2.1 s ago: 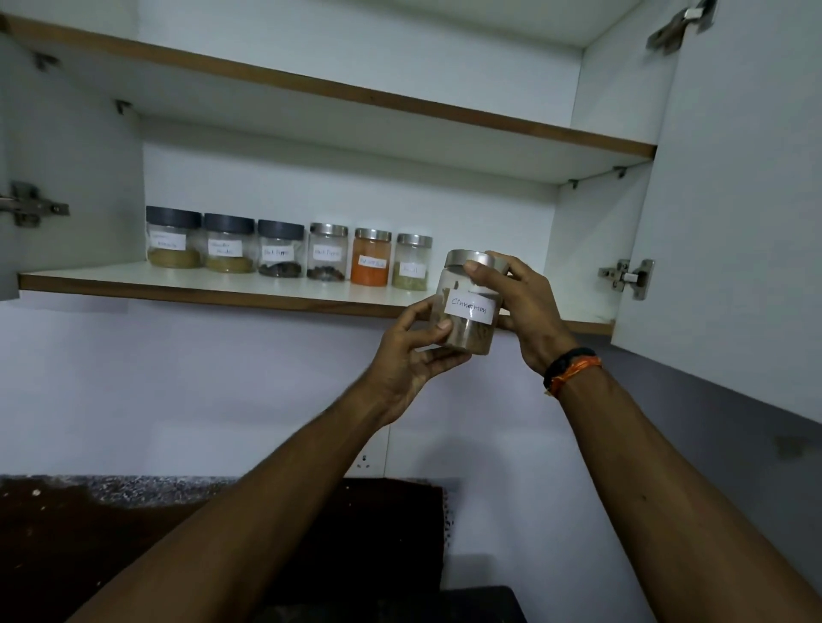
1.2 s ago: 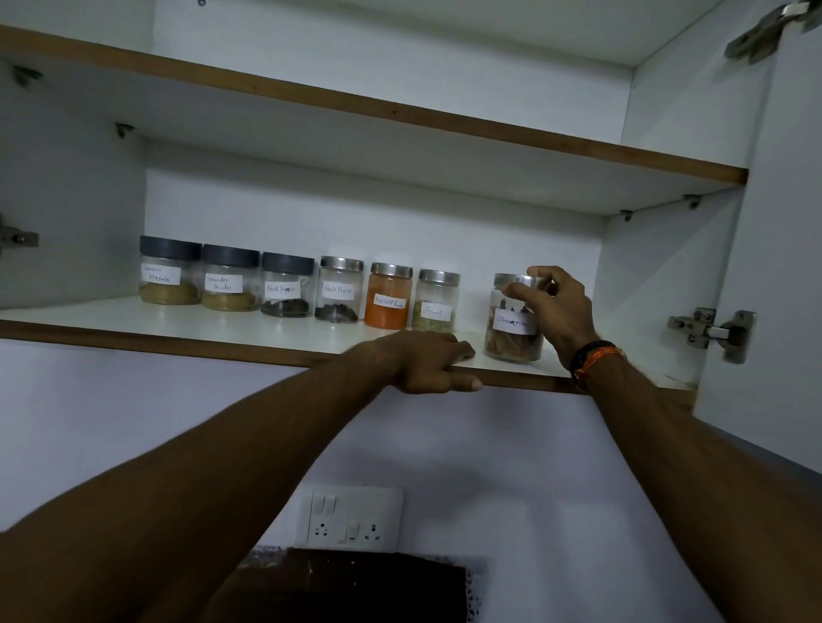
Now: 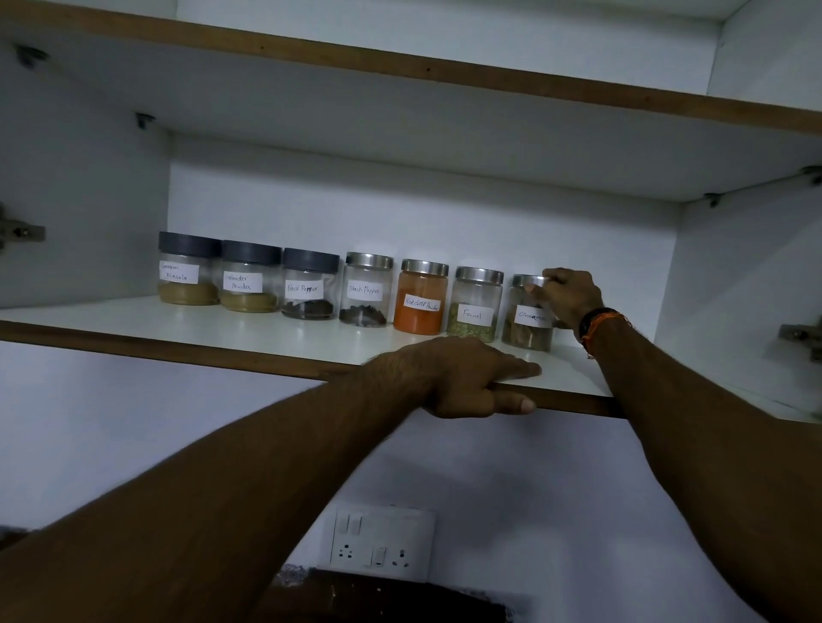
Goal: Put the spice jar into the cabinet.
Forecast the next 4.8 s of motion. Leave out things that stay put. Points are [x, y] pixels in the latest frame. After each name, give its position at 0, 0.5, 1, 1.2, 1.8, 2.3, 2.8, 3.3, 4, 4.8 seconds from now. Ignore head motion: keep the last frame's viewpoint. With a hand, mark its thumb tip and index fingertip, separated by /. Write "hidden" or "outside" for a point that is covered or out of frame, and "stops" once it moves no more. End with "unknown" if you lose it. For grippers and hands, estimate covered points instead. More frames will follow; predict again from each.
left hand: [529, 397]/[537, 360] [527, 398]/[535, 360] [529, 399]/[539, 364] [529, 397]/[539, 366] outside/[577, 550] outside outside outside outside outside
right hand: [532, 284]/[540, 278] [529, 283]/[553, 270] [570, 301]/[568, 302] [597, 336]/[591, 335] [637, 595]/[614, 572] outside outside outside outside outside

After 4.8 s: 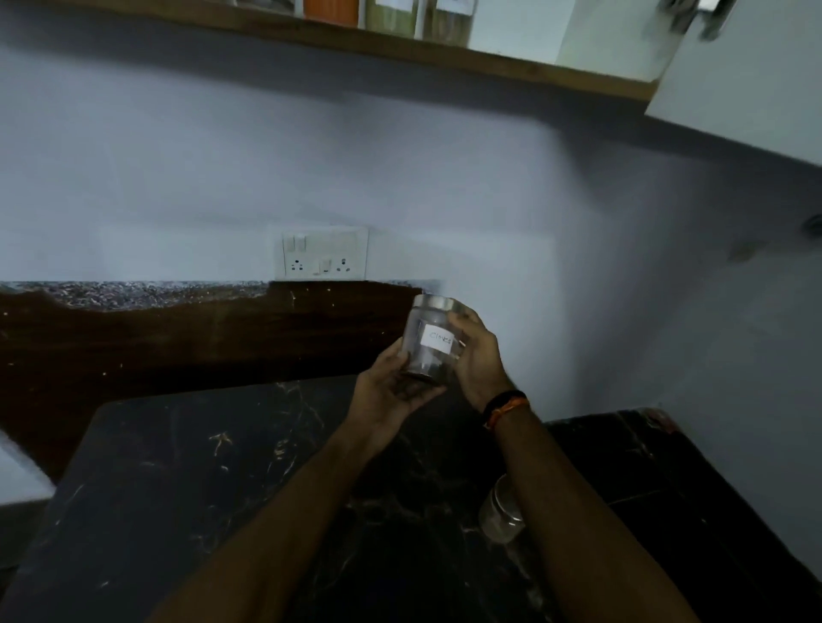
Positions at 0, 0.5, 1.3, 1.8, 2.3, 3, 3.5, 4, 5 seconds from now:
steel-lidded cloves jar: [432, 339] [485, 223] outside outside [529, 1] [508, 7] stops
left hand: [410, 355]/[420, 339] [455, 249]/[462, 235] outside [530, 45]/[502, 72] [527, 82]/[516, 49] [525, 81]/[515, 48] [524, 81]/[517, 46] [528, 78]/[518, 51] [502, 379]/[509, 362]
right hand: [448, 317]/[442, 307] [506, 185]/[498, 178] outside outside outside outside outside [560, 2]/outside [547, 376]/[535, 364]

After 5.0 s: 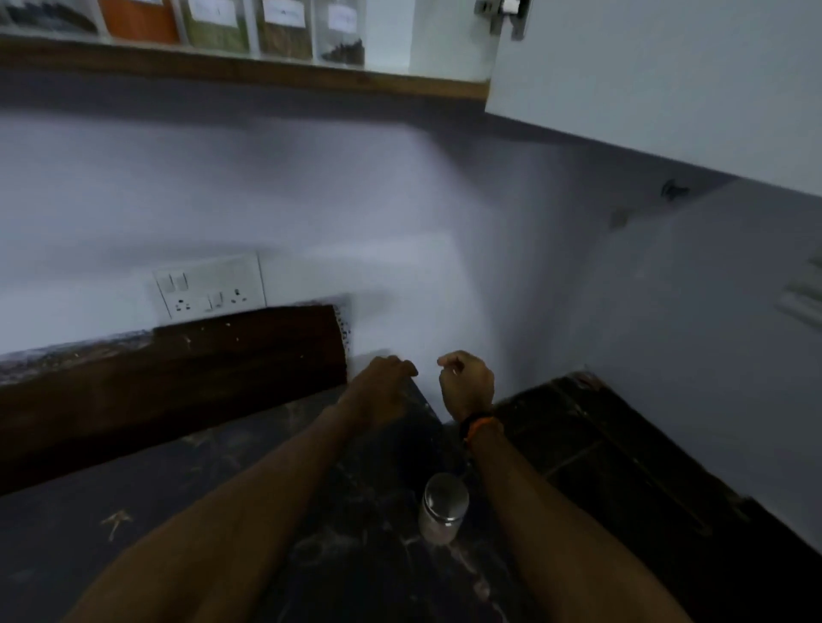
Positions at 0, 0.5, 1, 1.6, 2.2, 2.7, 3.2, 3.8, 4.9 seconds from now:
steel-lidded cinnamon jar: [443, 509] [440, 513] [439, 509] [397, 481] [377, 461] [373, 453] [377, 352] [400, 172] [403, 3]
left hand: [407, 391]/[413, 371] [415, 499]/[417, 482] [393, 518]/[400, 505] [360, 474]/[389, 480] [368, 493]/[357, 452] [365, 480]/[354, 443] [365, 377]/[351, 340] [380, 220]/[367, 175] [375, 86]/[369, 66]
right hand: [451, 378]/[439, 368] [427, 501]/[451, 473] [415, 514]/[451, 475] [408, 480]/[420, 429] [390, 432]/[411, 408] [394, 417]/[391, 397] [397, 318]/[395, 298] [405, 147]/[415, 124] outside

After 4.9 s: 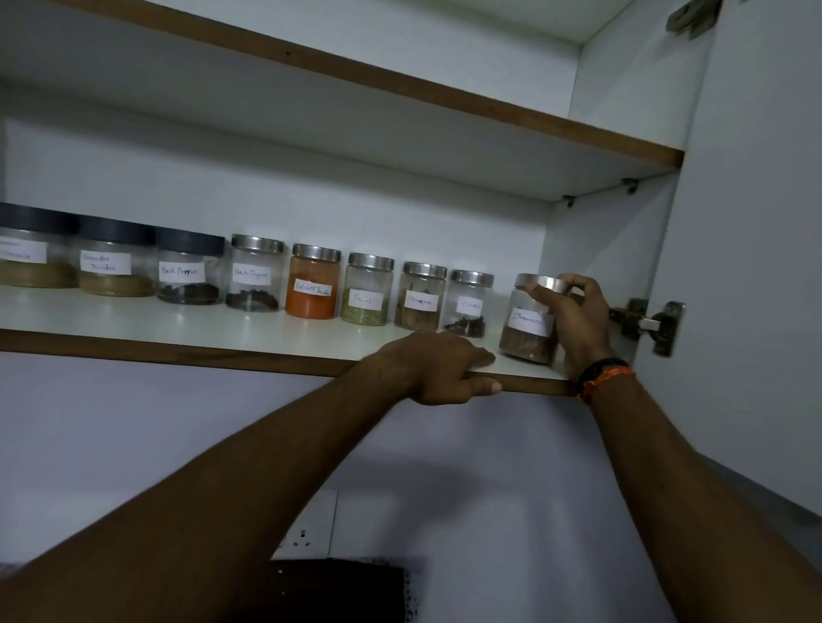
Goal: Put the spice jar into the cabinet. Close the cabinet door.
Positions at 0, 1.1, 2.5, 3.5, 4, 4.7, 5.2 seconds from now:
steel-lidded cinnamon jar: [534, 319] [513, 311] stops
left hand: [497, 379]/[490, 352] [497, 379]/[492, 352] [499, 379]/[493, 353] [409, 494]/[445, 410] outside/[253, 478] unknown
right hand: [528, 288]/[555, 280] [514, 287]/[529, 278] [539, 317]/[549, 312] [477, 454]/[476, 405] [333, 524]/[327, 452] unknown

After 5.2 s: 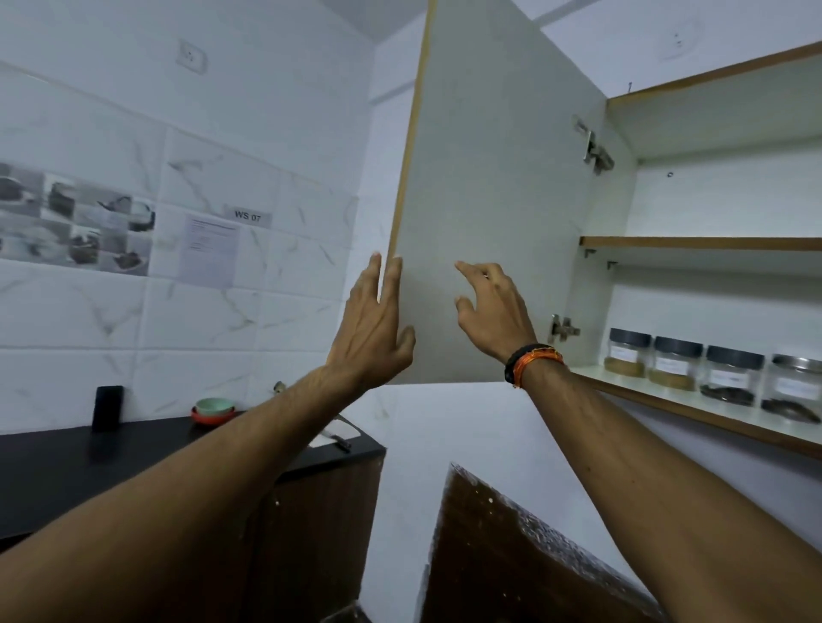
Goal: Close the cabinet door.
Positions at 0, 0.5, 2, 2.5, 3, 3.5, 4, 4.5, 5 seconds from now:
left wooden cabinet door: [495, 199] [488, 206] [731, 267] [700, 295] [679, 306] [676, 310] [753, 318] stops
left hand: [414, 327]/[394, 258] [405, 316]/[402, 296] outside/[792, 365] [820, 483]/[787, 393] [787, 473]/[790, 399] [777, 476]/[790, 400] outside unknown
right hand: [465, 298]/[462, 262] [404, 249]/[430, 214] outside outside outside outside outside unknown

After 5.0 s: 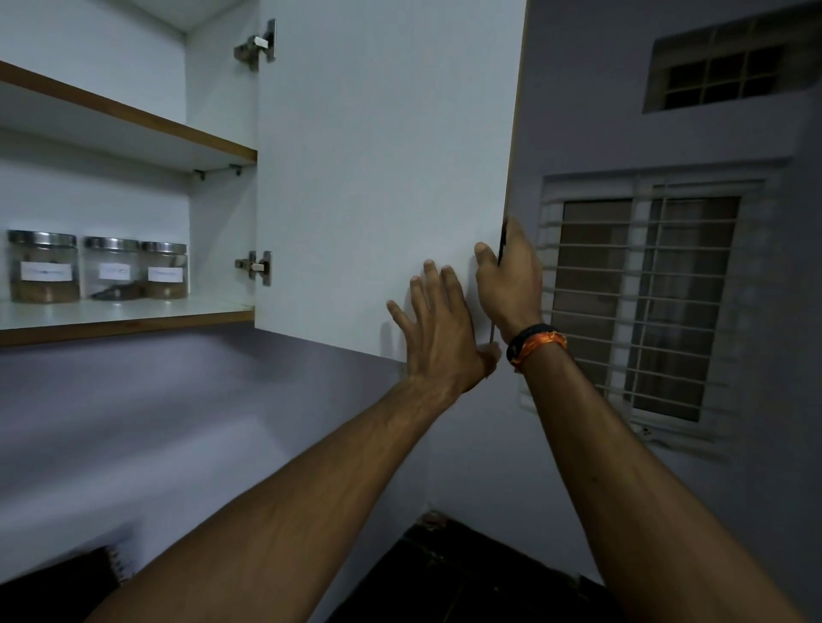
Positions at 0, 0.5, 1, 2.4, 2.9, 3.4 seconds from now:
right wooden cabinet door: [385, 173] [378, 183] [314, 178] [148, 143] [118, 155] [114, 170]
left hand: [500, 350]/[445, 270] [478, 364]/[415, 270] [351, 400]/[307, 276] outside outside outside
right hand: [482, 246]/[495, 223] [457, 242]/[470, 218] [334, 227]/[352, 184] outside outside outside

